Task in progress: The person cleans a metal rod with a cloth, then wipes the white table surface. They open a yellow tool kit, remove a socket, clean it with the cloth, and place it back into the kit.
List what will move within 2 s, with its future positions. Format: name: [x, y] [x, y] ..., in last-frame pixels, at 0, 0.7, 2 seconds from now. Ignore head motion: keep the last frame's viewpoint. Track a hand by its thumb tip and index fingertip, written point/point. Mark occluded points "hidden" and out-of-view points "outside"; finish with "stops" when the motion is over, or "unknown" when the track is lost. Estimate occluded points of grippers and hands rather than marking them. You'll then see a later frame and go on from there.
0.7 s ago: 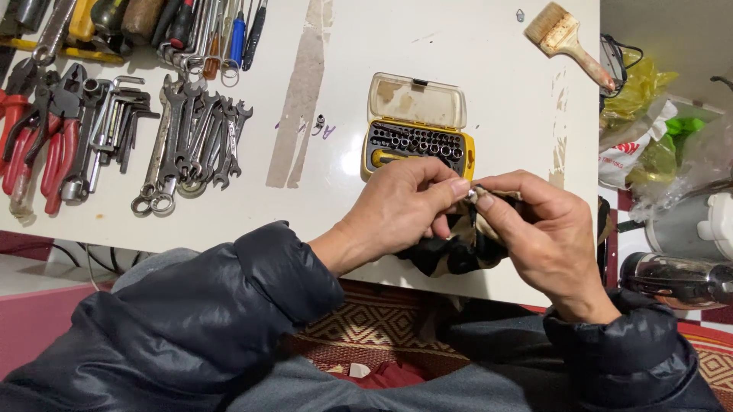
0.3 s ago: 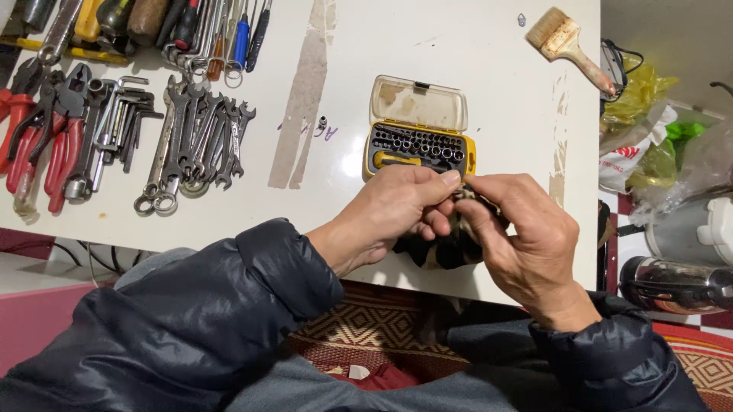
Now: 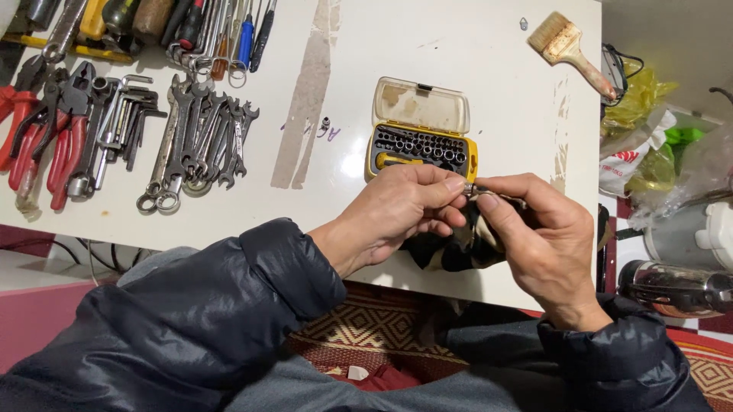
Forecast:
left hand: [463, 177]/[466, 189] [467, 190]/[469, 195] [465, 194]/[468, 201]

